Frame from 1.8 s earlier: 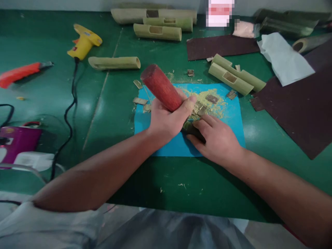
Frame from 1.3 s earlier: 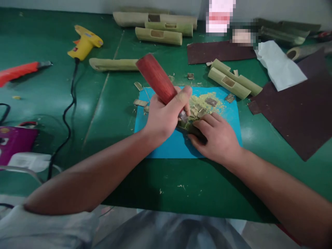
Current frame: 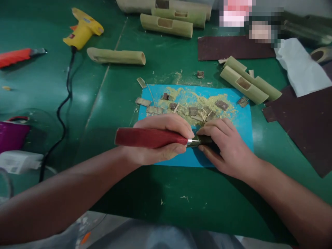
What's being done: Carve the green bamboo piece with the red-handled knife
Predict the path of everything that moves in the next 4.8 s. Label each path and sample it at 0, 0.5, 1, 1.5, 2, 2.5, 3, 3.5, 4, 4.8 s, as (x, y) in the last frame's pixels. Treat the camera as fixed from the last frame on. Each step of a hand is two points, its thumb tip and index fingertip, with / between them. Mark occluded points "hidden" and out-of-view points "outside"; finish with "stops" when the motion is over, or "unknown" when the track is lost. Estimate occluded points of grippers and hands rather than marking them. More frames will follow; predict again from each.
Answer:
red-handled carving knife: (156, 138) (154, 141) (153, 145) (155, 147) (154, 146) (160, 143) (189, 112) (187, 114) (181, 125) (181, 130)
left hand: (189, 151)/(194, 139) (192, 150)/(196, 142) (192, 152)/(199, 146) (194, 156)/(199, 148) (194, 154)/(198, 148) (193, 142)/(197, 140) (209, 122)/(204, 130) (211, 120)/(207, 130) (217, 123)/(205, 135) (214, 122)/(201, 133)
right hand: (201, 145)/(197, 137) (200, 145)/(197, 138) (199, 145)/(197, 137) (200, 145)/(197, 137) (200, 145)/(198, 138) (198, 143)/(202, 137) (199, 141)/(206, 138) (199, 141)/(205, 139) (198, 141)/(203, 139) (197, 140)/(201, 140)

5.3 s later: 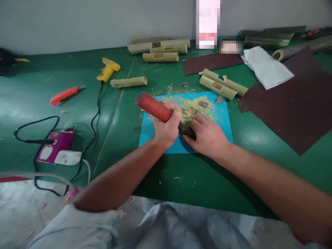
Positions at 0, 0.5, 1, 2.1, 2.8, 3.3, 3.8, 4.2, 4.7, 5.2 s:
red-handled carving knife: (157, 111) (163, 115) (163, 115) hidden (165, 114) (159, 115) (156, 114) (159, 115) (160, 118) (156, 114)
left hand: (181, 112)/(178, 122) (187, 113)/(184, 122) (188, 113)/(184, 121) unknown

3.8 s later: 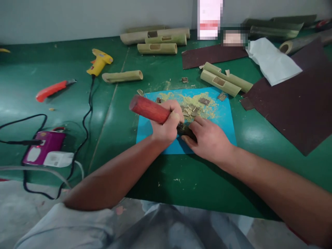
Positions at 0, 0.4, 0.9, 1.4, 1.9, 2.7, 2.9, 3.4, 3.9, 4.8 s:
red-handled carving knife: (154, 112) (157, 113) (159, 116) (154, 112) (172, 116) (159, 112) (159, 113) (160, 112) (165, 112) (161, 106)
left hand: (183, 111)/(179, 123) (184, 109)/(181, 121) (183, 114)/(181, 123) (181, 108)/(180, 120) (189, 119)/(181, 127) (182, 108)/(181, 119) (182, 108)/(181, 118) (183, 111)/(181, 119) (184, 112)/(183, 119) (182, 104)/(175, 117)

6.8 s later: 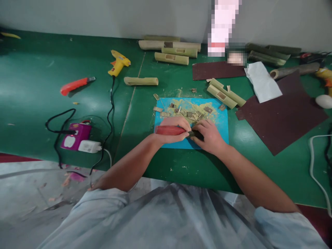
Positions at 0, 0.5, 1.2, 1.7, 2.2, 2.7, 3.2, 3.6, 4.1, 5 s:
red-handled carving knife: (172, 131) (165, 129) (173, 128) (171, 131) (172, 131) (172, 132) (165, 130) (168, 129) (171, 131) (166, 130)
left hand: (190, 135)/(188, 133) (184, 130)/(181, 133) (189, 134)/(188, 132) (185, 138)/(189, 133) (189, 137)/(188, 134) (189, 135)/(186, 136) (184, 132)/(180, 134) (182, 133)/(185, 130) (188, 135)/(189, 134) (184, 130)/(185, 131)

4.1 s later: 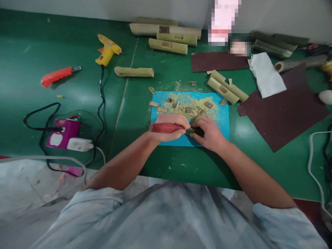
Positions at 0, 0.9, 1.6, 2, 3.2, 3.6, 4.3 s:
red-handled carving knife: (169, 128) (163, 127) (169, 129) (165, 127) (162, 124) (158, 123) (159, 124)
left hand: (187, 132)/(188, 131) (183, 127)/(184, 129) (188, 136)/(189, 133) (187, 130)/(184, 132) (184, 126)/(182, 130) stops

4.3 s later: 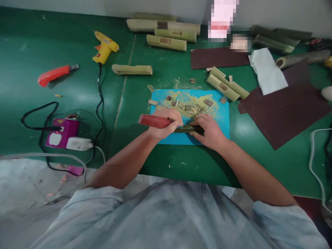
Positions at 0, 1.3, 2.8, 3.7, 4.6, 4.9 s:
red-handled carving knife: (158, 122) (170, 126) (170, 126) (166, 126) (170, 126) (162, 126)
left hand: (181, 123)/(179, 127) (189, 131)/(188, 130) (189, 129)/(188, 129) (187, 127)/(185, 130) (190, 130)/(189, 129) (186, 127)/(180, 131)

